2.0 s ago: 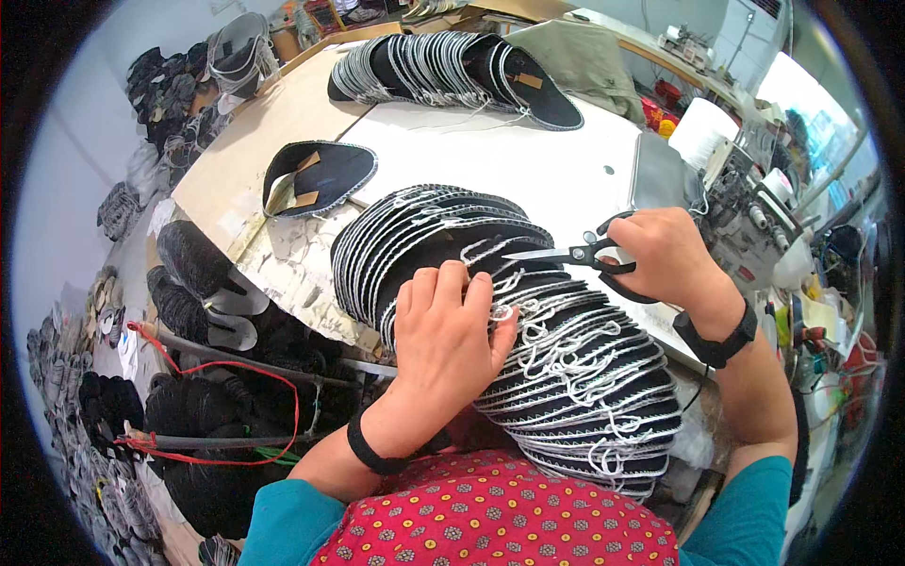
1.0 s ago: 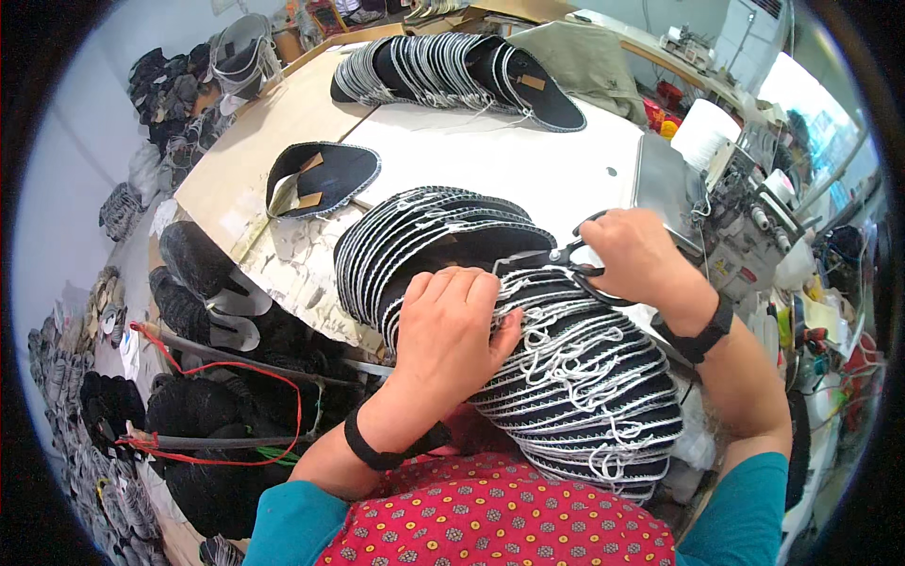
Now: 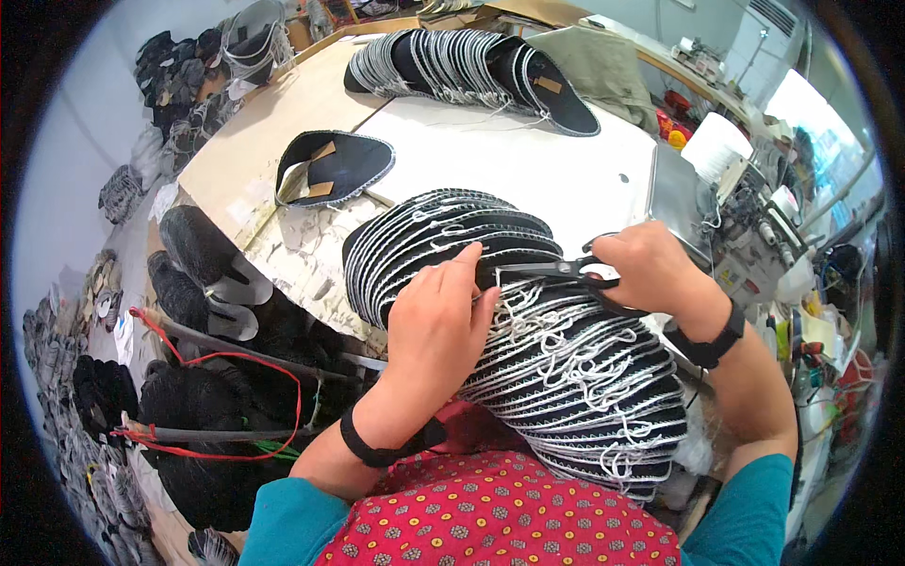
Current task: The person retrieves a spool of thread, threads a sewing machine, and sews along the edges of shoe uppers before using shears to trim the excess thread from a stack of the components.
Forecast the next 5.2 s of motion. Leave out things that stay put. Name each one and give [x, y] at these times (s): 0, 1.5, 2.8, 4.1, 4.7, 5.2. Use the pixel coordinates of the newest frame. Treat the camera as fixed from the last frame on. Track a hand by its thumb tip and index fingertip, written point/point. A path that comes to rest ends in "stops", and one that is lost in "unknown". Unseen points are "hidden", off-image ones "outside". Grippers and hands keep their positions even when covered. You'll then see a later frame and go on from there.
black-handled scissors: [568, 269] [538, 253] [596, 261] [563, 241] [568, 244] [522, 260]
long stack of black shoe uppers: [526, 328] [516, 330] [520, 333] [515, 329] [506, 326] [510, 333]
left hand: [495, 298]/[487, 269] [478, 317]/[478, 296] [493, 293]/[484, 285] [471, 298]/[458, 280] [456, 299]/[444, 275] [462, 308]/[459, 274]
right hand: [592, 279]/[607, 260] [565, 262]/[575, 240] [619, 274]/[630, 253] [595, 249]/[604, 224] [585, 253]/[595, 232] [552, 264]/[564, 244]

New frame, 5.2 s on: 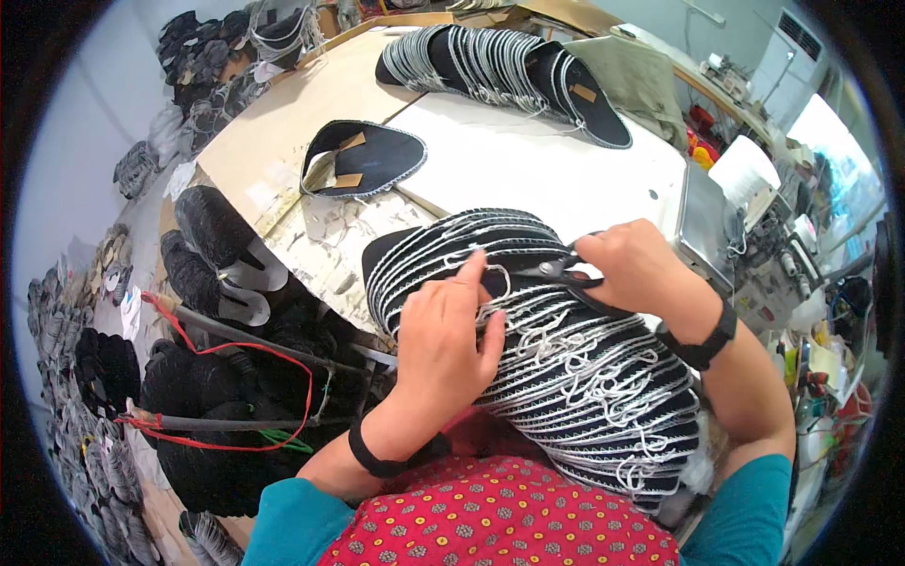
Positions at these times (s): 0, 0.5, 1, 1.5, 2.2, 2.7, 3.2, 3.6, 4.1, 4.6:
black-handled scissors: [553, 270] [553, 253] [567, 252] [590, 251] [574, 243] [570, 241] [546, 252] [571, 241] [542, 247] [642, 245]
left hand: [494, 315]/[495, 281] [494, 311]/[488, 287] [485, 304]/[483, 281] [491, 289]/[474, 284] [485, 288]/[463, 274] [483, 296]/[453, 274] [486, 296]/[478, 276] [476, 284]/[469, 271] [473, 264]/[470, 272] [323, 198]/[328, 171]
right hand: [582, 277]/[596, 258] [583, 265]/[591, 242] [594, 260]/[601, 236] [616, 261]/[624, 240] [605, 254]/[611, 228] [595, 252]/[608, 231] [576, 267]/[588, 250] [593, 260]/[616, 244] [578, 261]/[587, 237] [657, 273]/[678, 260]

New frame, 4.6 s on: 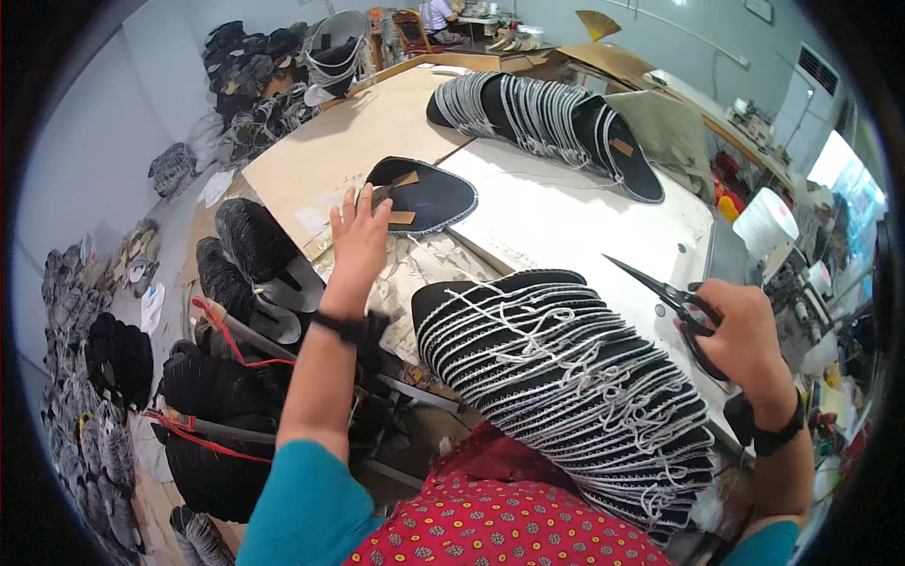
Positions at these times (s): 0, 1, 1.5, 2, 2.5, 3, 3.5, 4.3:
black-handled scissors: [673, 297] [615, 283] [763, 437] stops
long stack of black shoe uppers: [566, 379] [566, 379] [566, 379] [566, 379] [566, 379] [579, 367] [576, 323] [610, 235]
black shoe upper with tan tabs: [419, 197] [601, 113] [737, 262] [741, 436] [686, 476] hidden hidden hidden
left hand: [377, 230]/[385, 205] [555, 101]/[543, 78] [646, 262]/[672, 259] [684, 496]/[704, 510] [675, 448]/[702, 445] [560, 300]/[582, 265] [439, 232]/[455, 227] [519, 226]/[518, 195]
right hand: [684, 322]/[703, 310] [607, 331]/[648, 314] [758, 455]/[769, 449] [803, 405]/[790, 393] unknown

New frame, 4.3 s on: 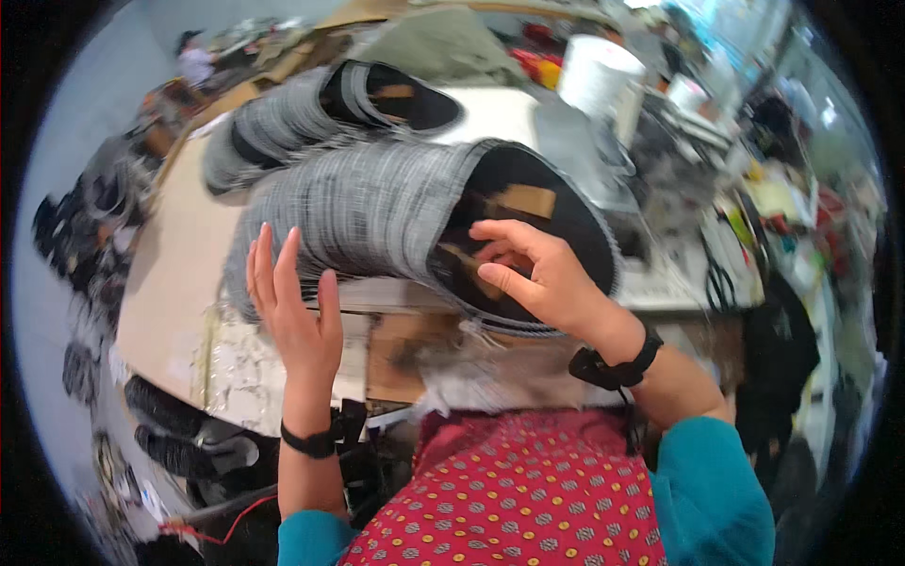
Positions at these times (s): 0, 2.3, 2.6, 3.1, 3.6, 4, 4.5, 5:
long stack of black shoe uppers: [410, 219] [410, 219] [410, 219] [393, 220] [372, 222] [374, 220] [358, 236] [410, 319]
black shoe upper with loose white thread: hidden [608, 248] [604, 267] [610, 277] [556, 201] [529, 180] [510, 195] [598, 254]
left hand: [312, 279]/[290, 249] [549, 312]/[549, 307] [546, 304]/[540, 303] [491, 316]/[455, 261] [322, 299]/[297, 279] [220, 278]/[239, 270] [202, 285]/[234, 259] [224, 374]/[251, 331]

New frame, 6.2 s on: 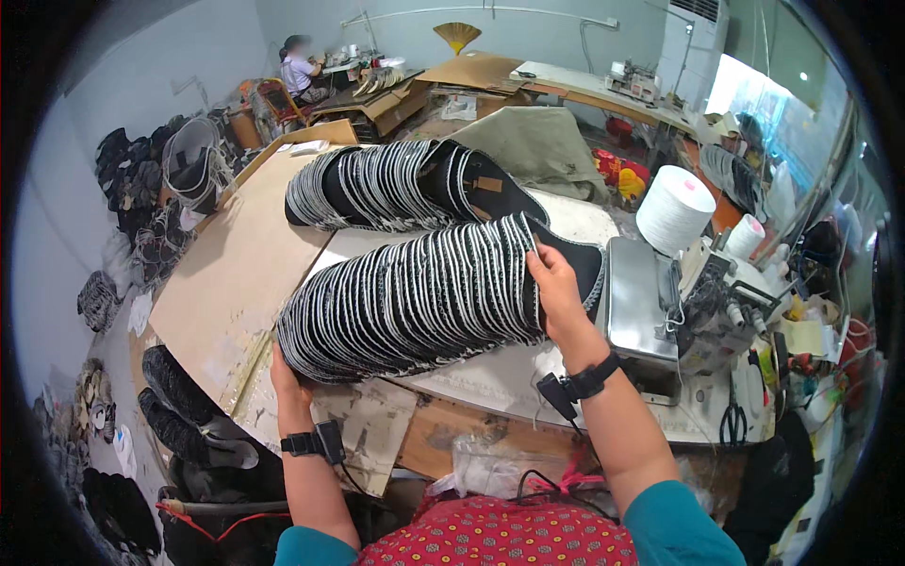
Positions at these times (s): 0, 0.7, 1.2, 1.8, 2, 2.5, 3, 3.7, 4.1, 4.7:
right hand: [530, 252]/[522, 246] [517, 258]/[523, 239] [519, 262]/[509, 251] [502, 260]/[508, 246] [502, 261]/[497, 244] [492, 263]/[496, 255] [489, 262]/[472, 244] [466, 265]/[475, 249] [467, 265]/[451, 253] [443, 270]/[455, 260]

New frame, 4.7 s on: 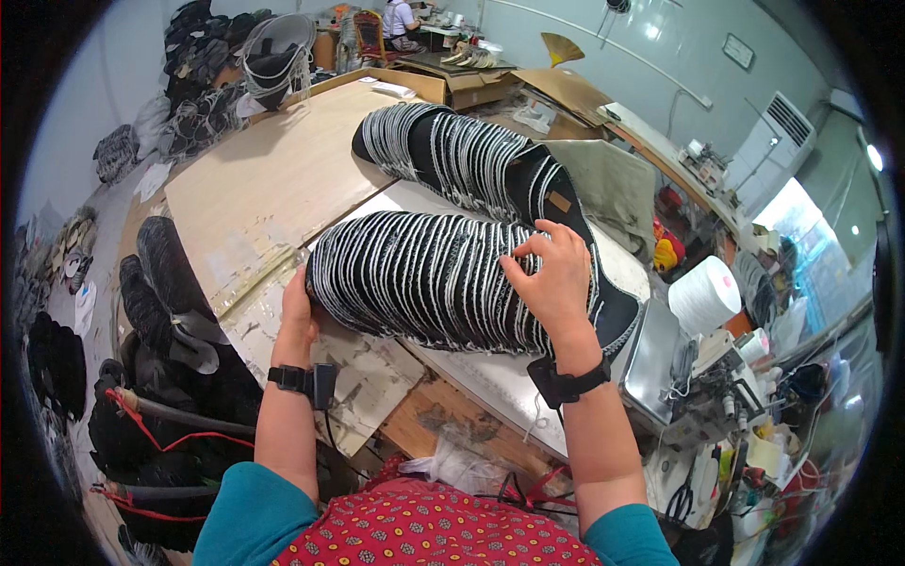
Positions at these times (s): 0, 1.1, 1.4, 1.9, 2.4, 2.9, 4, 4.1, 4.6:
long stack of black shoe uppers: [455, 283] [452, 283] [451, 283] [450, 283] [449, 283] [445, 283] [437, 280] stops
right hand: [507, 262]/[522, 258] [487, 257]/[497, 244] [488, 257]/[482, 238] [472, 254]/[482, 248] [467, 254]/[465, 233] [448, 246]/[463, 243] [420, 239]/[437, 242] [420, 241]/[437, 241] [419, 243]/[408, 224]

